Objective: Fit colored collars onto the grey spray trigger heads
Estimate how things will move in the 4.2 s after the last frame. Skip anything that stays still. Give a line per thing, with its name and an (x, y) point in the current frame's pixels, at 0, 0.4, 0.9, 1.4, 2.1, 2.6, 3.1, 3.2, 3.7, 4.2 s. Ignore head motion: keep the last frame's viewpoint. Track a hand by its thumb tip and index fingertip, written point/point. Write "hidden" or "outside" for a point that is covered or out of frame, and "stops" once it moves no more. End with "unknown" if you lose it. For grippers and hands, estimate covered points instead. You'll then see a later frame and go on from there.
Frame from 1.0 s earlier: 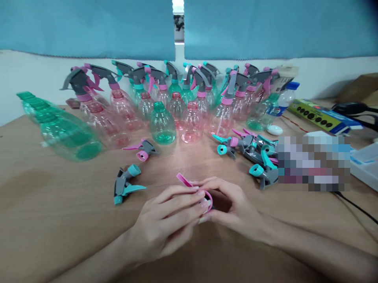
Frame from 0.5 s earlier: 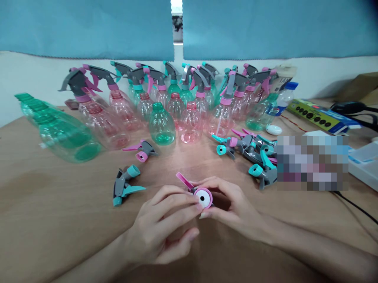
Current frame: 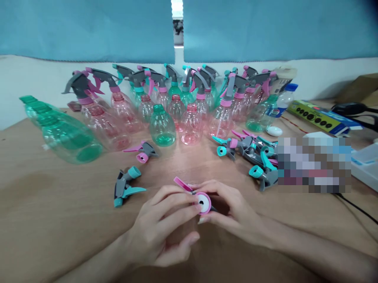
grey spray trigger head with pink collar: (201, 200) (201, 201) (201, 204) (200, 204) (199, 200) (201, 193) (225, 162) (228, 157) (212, 179) (247, 142)
left hand: (191, 231)/(203, 214) (196, 261)/(207, 217) (203, 249)/(204, 218) (205, 242)/(206, 219) (197, 224)/(205, 208) (193, 216)/(201, 200) (181, 200)/(189, 201) (182, 201)/(189, 201) (184, 199)/(189, 199) (184, 198)/(188, 198)
right hand: (199, 224)/(194, 197) (200, 223)/(194, 198) (199, 226)/(193, 201) (197, 226)/(191, 202) (198, 218)/(192, 198) (198, 210)/(194, 191) (217, 171)/(219, 161) (221, 166)/(223, 156) (205, 192)/(204, 177) (235, 151)/(238, 144)

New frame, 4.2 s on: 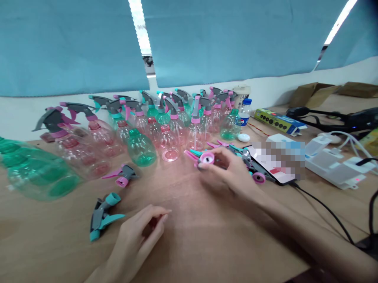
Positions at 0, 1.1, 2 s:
grey spray trigger head with pink collar: (207, 159) (217, 163) (220, 172)
left hand: (163, 219)/(168, 218) (156, 213)/(161, 212) (138, 211)/(150, 204)
right hand: (203, 165)/(206, 159) (210, 166)/(216, 153) (187, 208)/(182, 206)

